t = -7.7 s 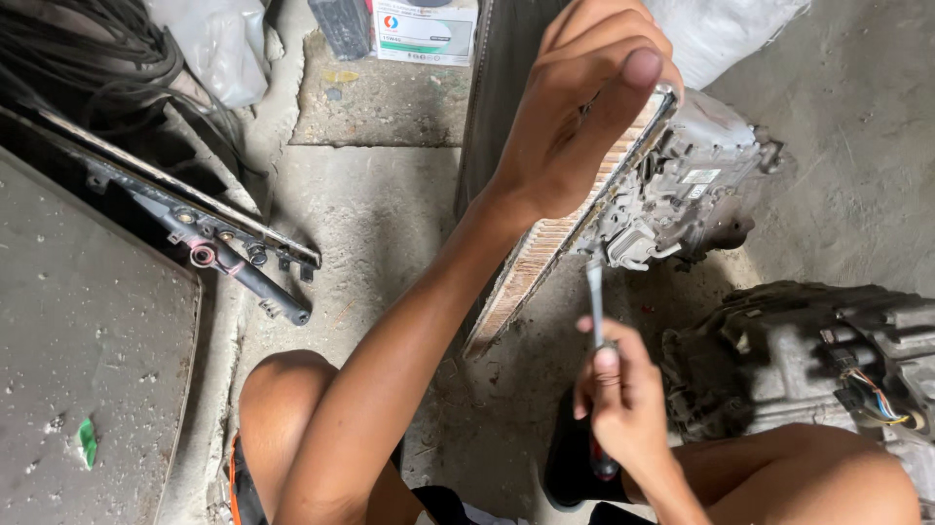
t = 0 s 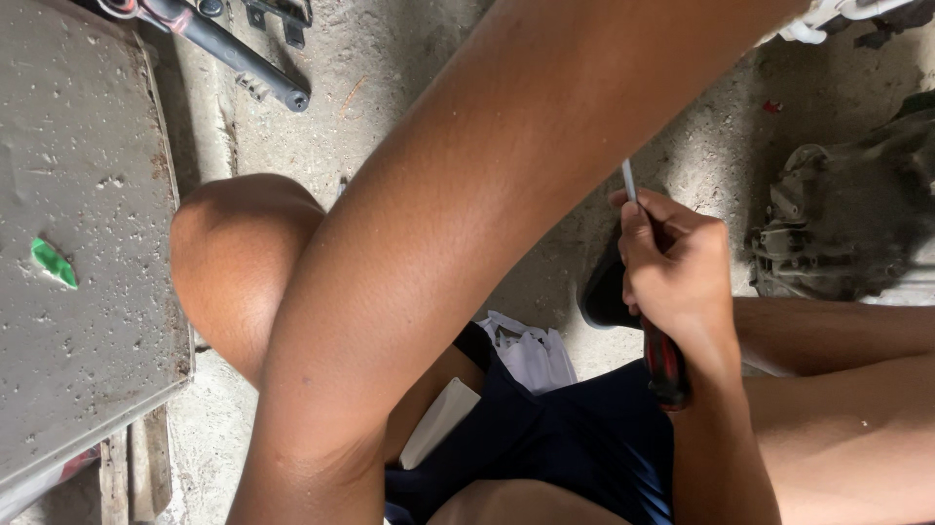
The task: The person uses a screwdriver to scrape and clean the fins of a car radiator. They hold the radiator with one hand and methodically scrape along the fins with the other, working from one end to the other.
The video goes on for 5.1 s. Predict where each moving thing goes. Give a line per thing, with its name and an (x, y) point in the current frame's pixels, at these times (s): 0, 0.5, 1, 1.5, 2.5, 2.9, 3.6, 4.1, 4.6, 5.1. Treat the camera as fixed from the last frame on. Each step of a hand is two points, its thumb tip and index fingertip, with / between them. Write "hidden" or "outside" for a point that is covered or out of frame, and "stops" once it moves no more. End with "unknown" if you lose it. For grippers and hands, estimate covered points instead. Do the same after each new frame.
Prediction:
screwdriver with red and black handle: (649, 277) (654, 231) (631, 215) (639, 154) hidden hidden (584, 72) (576, 56) (661, 50) (660, 22)
right hand: (628, 211)/(611, 202) (649, 189)/(628, 194) (648, 173)/(617, 185) (615, 117)/(610, 125) (603, 96)/(646, 81) (585, 148)/(642, 127) (521, 99)/(606, 28) (501, 84)/outside (623, 71)/outside (654, 26)/outside

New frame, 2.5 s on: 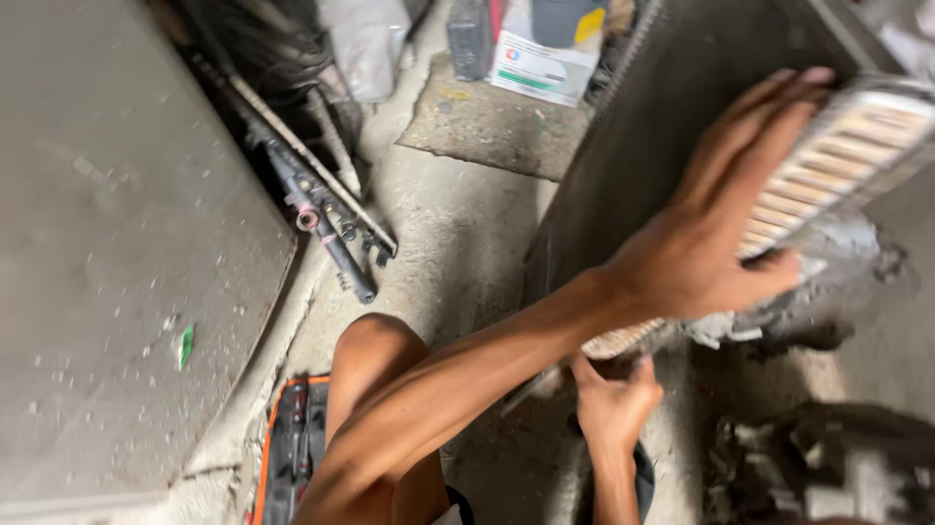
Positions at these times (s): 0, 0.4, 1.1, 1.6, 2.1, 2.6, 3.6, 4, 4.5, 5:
car radiator core: (687, 226) (686, 226) (588, 190) (588, 193) (566, 185) (549, 187) stops
screwdriver with red and black handle: hidden hidden (567, 327) (563, 315) (610, 321) (609, 307) (584, 284) (592, 272) (577, 317) (568, 348)
left hand: (807, 239)/(796, 101) (803, 200)/(773, 10) (680, 32)/outside (681, 40)/outside (639, 72)/outside (612, 84)/outside (615, 81)/outside (614, 85)/outside (618, 83)/outside (611, 76)/outside
right hand: (578, 343)/(606, 342) (564, 366)/(601, 364) (525, 331)/(582, 306) (514, 320)/(588, 282) (589, 327)/(602, 281) (606, 308)/(621, 255) (581, 320)/(591, 243) (589, 308)/(600, 233) (570, 347)/(582, 275) (560, 375)/(574, 303)

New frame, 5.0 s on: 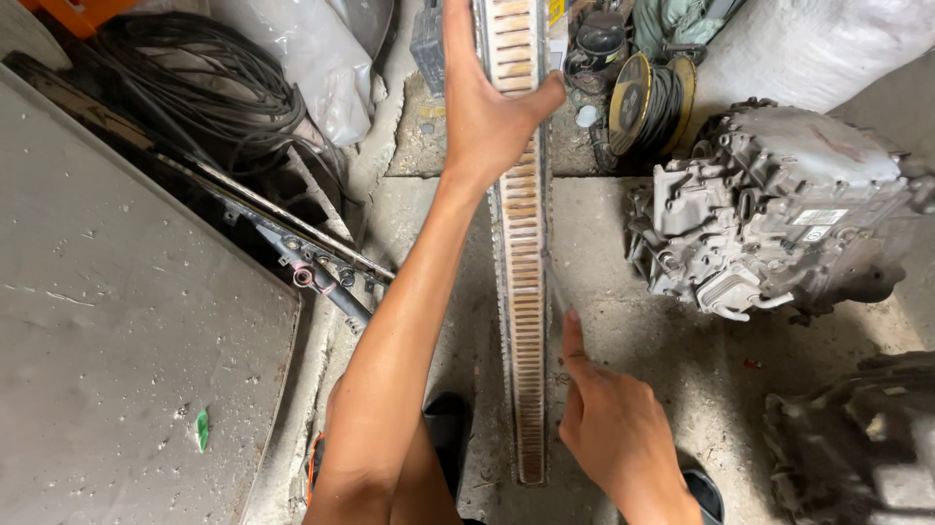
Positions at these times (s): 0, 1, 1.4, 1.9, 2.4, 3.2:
screwdriver with red and black handle: (577, 357) (592, 356) (573, 364) (566, 377) (572, 381) (572, 394)
left hand: (553, 73)/outside (550, 77)/outside (548, 73)/outside (545, 70)/(487, 7) (547, 69)/(491, 10) (544, 65)/(506, 40)
right hand: (575, 387)/(574, 310) (567, 330)/(562, 276) (563, 370)/(563, 308) (559, 375)/(559, 308) (566, 368)/(559, 304) (562, 387)/(565, 332)

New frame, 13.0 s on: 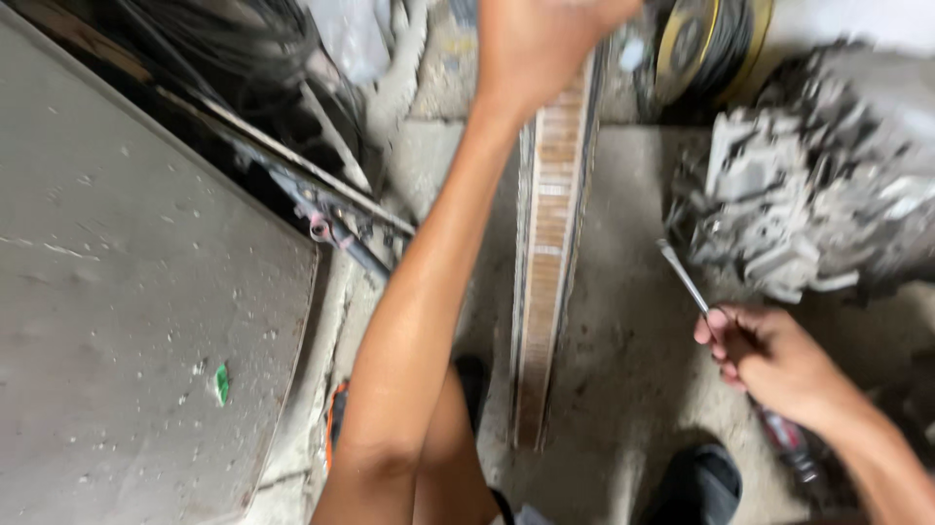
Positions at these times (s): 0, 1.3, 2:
screwdriver with red and black handle: (738, 357) (718, 256) (658, 314)
left hand: outside (630, 31)/outside (634, 22)/outside
right hand: (710, 319)/(702, 340) (710, 292)/(723, 239) (657, 338)/(668, 292)

